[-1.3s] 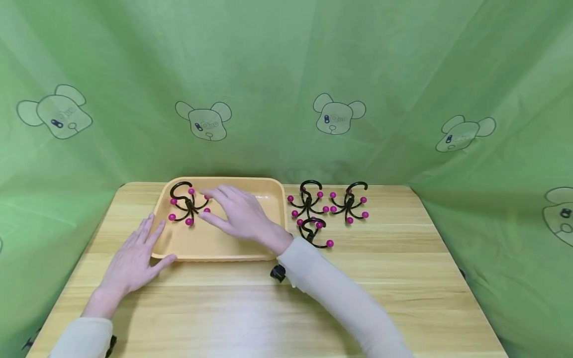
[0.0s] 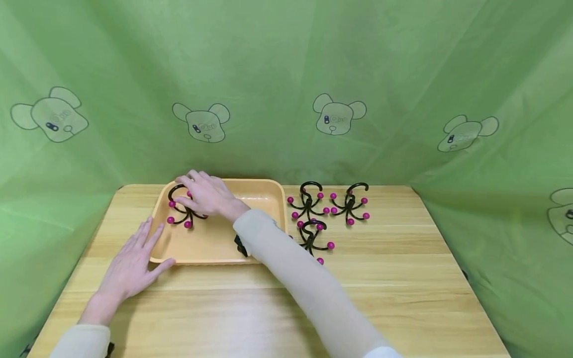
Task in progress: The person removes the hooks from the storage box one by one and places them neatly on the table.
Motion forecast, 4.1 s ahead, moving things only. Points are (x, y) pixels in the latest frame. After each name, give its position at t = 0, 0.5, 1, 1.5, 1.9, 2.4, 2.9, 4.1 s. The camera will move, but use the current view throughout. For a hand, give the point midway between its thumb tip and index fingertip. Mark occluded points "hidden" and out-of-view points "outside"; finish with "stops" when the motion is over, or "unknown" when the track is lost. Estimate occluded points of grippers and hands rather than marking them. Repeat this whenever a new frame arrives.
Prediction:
black multi-prong hook with pink ball tips: (188, 209) (188, 208) (189, 210) (190, 213) (194, 215) (197, 215) (207, 211) (242, 213)
right hand: (191, 190) (189, 191) (193, 191) (196, 198) (200, 199) (204, 196) (216, 191) (256, 192)

